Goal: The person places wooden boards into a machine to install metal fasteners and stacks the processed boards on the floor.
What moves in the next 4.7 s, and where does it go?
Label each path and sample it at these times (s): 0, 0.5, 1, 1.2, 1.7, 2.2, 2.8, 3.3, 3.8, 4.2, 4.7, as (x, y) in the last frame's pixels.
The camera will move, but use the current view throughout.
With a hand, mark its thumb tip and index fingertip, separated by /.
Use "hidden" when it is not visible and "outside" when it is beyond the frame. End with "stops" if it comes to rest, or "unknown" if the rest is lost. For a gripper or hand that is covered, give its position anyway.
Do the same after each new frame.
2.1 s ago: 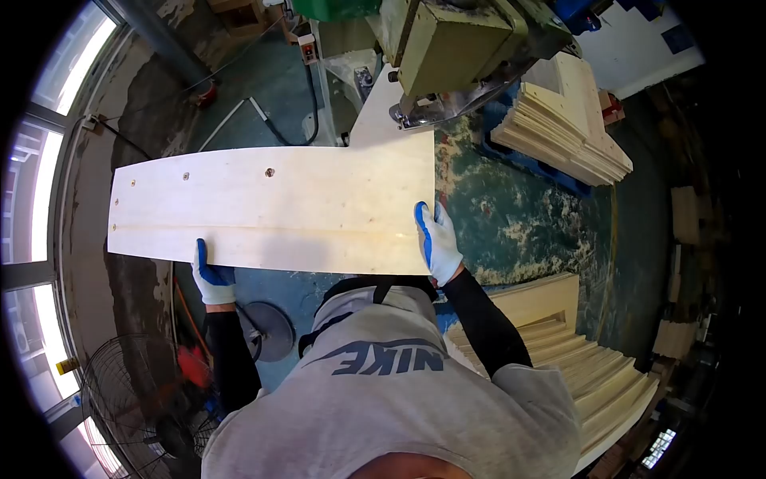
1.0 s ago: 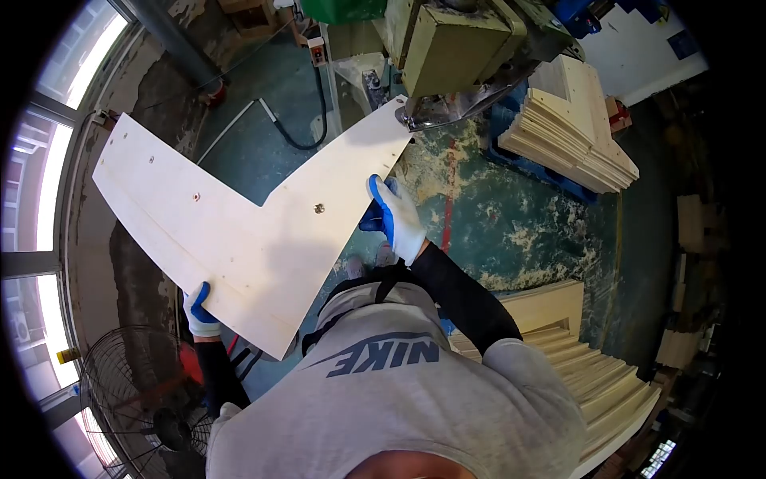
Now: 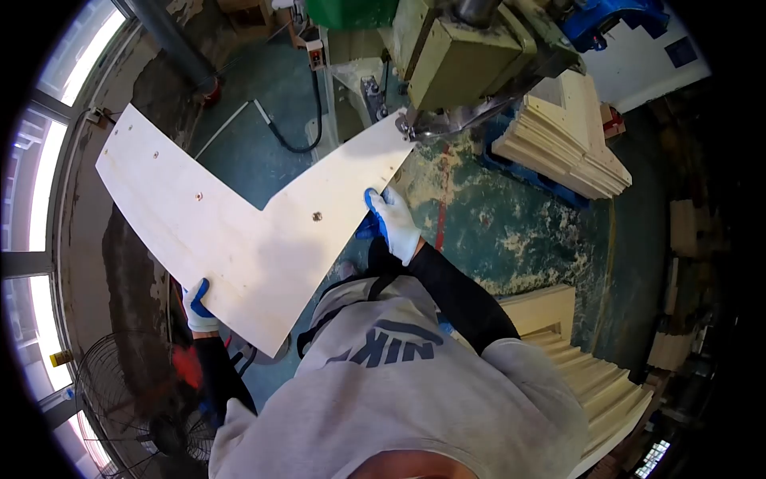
pale L-shaped plywood board: (237, 245) (231, 283) (374, 242) (460, 223) (562, 172) (585, 168) (557, 141) (562, 138) (561, 138) (574, 137) (573, 116)
left hand: (205, 283)/(200, 260) (201, 322)/(208, 292) (376, 253)/(383, 252) (505, 217)/(505, 214) (614, 176)/(612, 169) (600, 137)/(594, 132) (578, 125)/(569, 108) (575, 126)/(568, 110) (577, 125)/(569, 109) (588, 161)/(580, 152) (581, 256)/(573, 259)
right hand: (366, 197)/(358, 193) (360, 235)/(352, 220) (533, 209)/(527, 208) (601, 242)/(596, 241) (637, 193)/(638, 193) (628, 160)/(630, 159) (603, 129)/(604, 132) (607, 131)/(610, 130) (599, 137)/(605, 133) (601, 159)/(598, 144) (594, 201)/(590, 197)

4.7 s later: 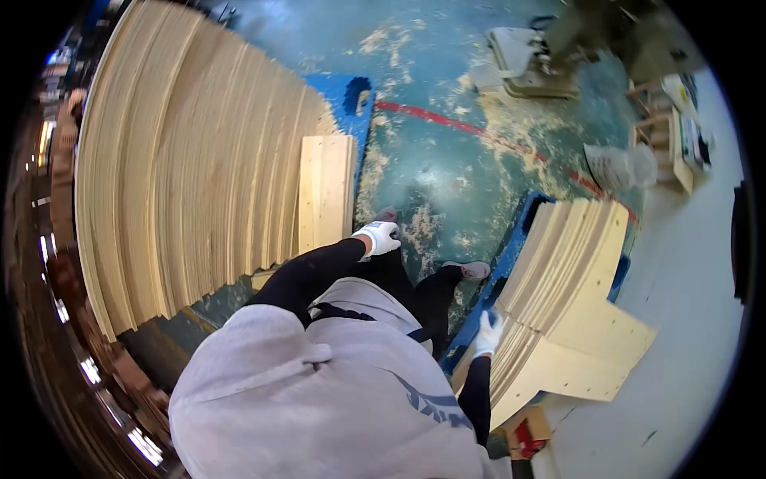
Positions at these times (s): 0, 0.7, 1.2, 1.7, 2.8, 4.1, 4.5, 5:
knotty tan L-shaped plywood board: (332, 204) (315, 223) (341, 223) (339, 249) (435, 10) (553, 41) outside outside
left hand: (398, 244)/(394, 232) (299, 237)/(288, 231) (333, 247)/(324, 239) (320, 310)/(326, 303) (441, 15)/(443, 21) outside outside outside
right hand: (485, 313)/(491, 308) (373, 230)/(374, 227) (362, 233)/(365, 236) (379, 198)/(381, 203) (542, 106)/(536, 111) (521, 62)/(525, 78) (531, 8)/(538, 25) outside

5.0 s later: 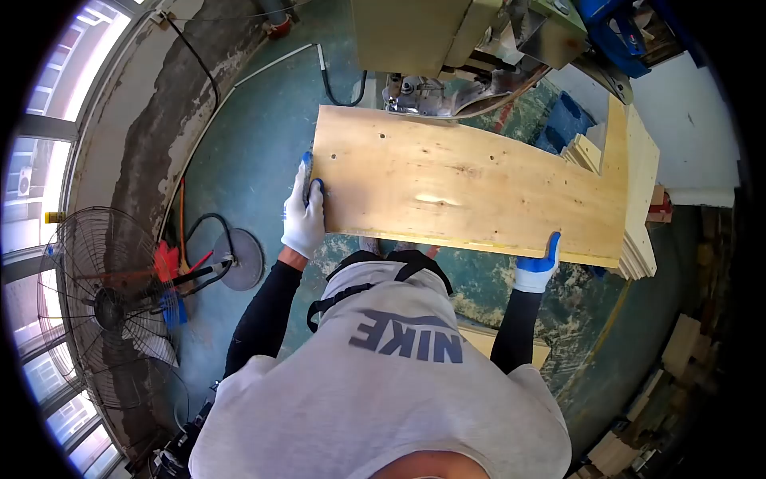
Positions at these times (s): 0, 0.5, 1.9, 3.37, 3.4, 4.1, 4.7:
knotty tan L-shaped plywood board: (509, 192) (498, 177) (506, 182) (531, 182) (531, 182) (532, 171) (538, 177)
left hand: (315, 185)/(306, 158) (319, 148)/(311, 120) (314, 147)/(310, 124) (348, 146)/(357, 168) stops
right hand: (559, 236)/(550, 221) (550, 230)/(547, 216) (551, 225)/(547, 210) (574, 225)/(569, 211) (575, 224)/(569, 210) (574, 212)/(568, 198) (574, 220)/(568, 207)

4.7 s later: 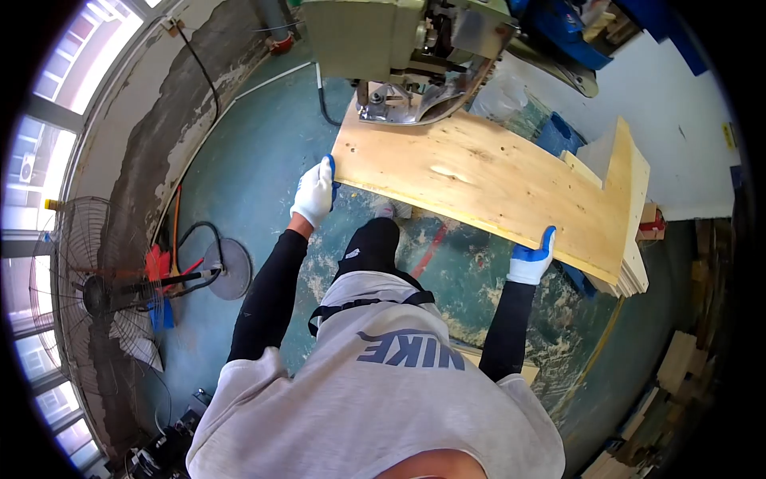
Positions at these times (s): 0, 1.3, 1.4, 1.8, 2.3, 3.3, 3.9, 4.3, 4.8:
knotty tan L-shaped plywood board: (512, 186) (513, 172) (511, 163) (511, 166) (524, 173) (390, 182) (388, 162) (388, 165) (397, 171)
left hand: (328, 159)/(333, 179) (338, 140)/(345, 157) (338, 125)/(345, 146) (340, 126)/(343, 139) (338, 124)/(345, 138) (212, 157)/(220, 151) (224, 123)/(231, 116) (228, 118)/(236, 113) (229, 113)/(238, 109)
right hand: (554, 229)/(548, 218) (564, 221)/(555, 206) (559, 214)/(554, 201) (554, 214)/(548, 201) (555, 216)/(551, 205) (425, 230)/(424, 216) (428, 211)/(426, 202) (430, 209)/(428, 199) (448, 227)/(448, 214)

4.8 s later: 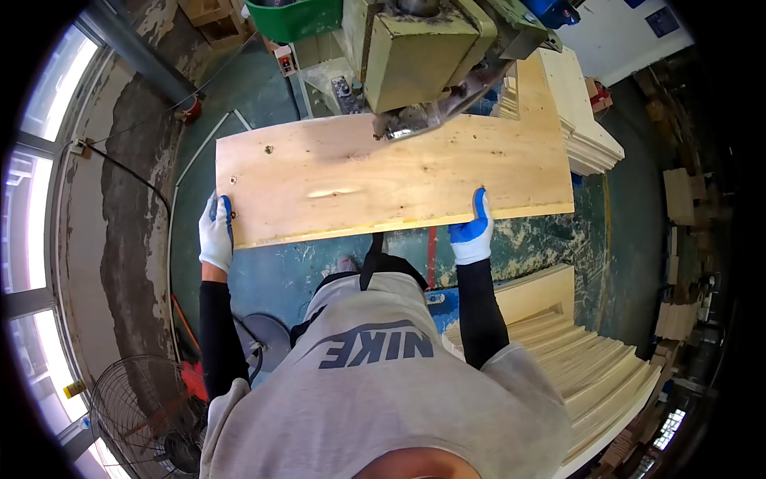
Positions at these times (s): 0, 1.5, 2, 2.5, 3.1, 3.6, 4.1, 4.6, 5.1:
knotty tan L-shaped plywood board: (431, 171) (361, 175) (357, 172) (321, 229) (301, 228) (299, 228) (296, 232) (257, 276) (239, 284)
left hand: (223, 197)/(226, 189) (252, 219)/(261, 208) (244, 212)/(252, 199) (203, 284)/(205, 272) (183, 292)/(183, 284) (207, 283)/(225, 267) (322, 277)/(313, 255) (240, 331)/(229, 303) (224, 334)/(216, 309)
right hand: (485, 196)/(476, 186) (531, 191)/(523, 184) (506, 175)/(501, 175) (454, 222)/(449, 219) (417, 219)/(413, 214) (412, 227)/(405, 216) (407, 240)/(404, 230) (379, 199)/(372, 195) (355, 171)/(349, 169)

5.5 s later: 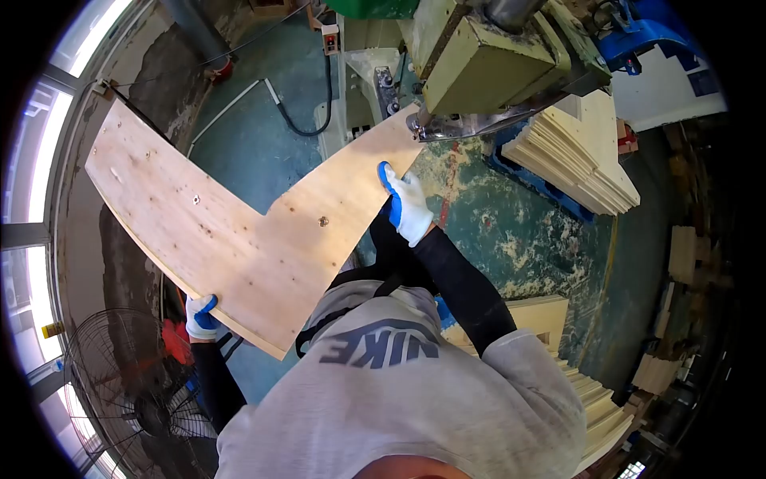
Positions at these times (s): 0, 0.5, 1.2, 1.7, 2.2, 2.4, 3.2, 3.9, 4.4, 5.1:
knotty tan L-shaped plywood board: (237, 249) (235, 251) (435, 249) (625, 221) (650, 183) (644, 176) (617, 134) (612, 133) (617, 147) hidden
left hand: (213, 297)/(208, 269) (214, 299)/(208, 272) (344, 262)/(352, 263) (597, 219)/(595, 210) (633, 187)/(629, 184) (618, 162)/(613, 156) (587, 130)/(577, 114) (588, 129)/(579, 116) (586, 194)/(579, 194) (522, 333)/(518, 342)
right hand: (385, 166)/(377, 162) (387, 163)/(378, 158) (535, 212)/(525, 216) (637, 272)/(637, 271) (642, 207)/(643, 207) (643, 194)/(644, 194) (614, 148)/(619, 151) (611, 149)/(617, 148) (598, 169)/(594, 166) (535, 293)/(531, 292)

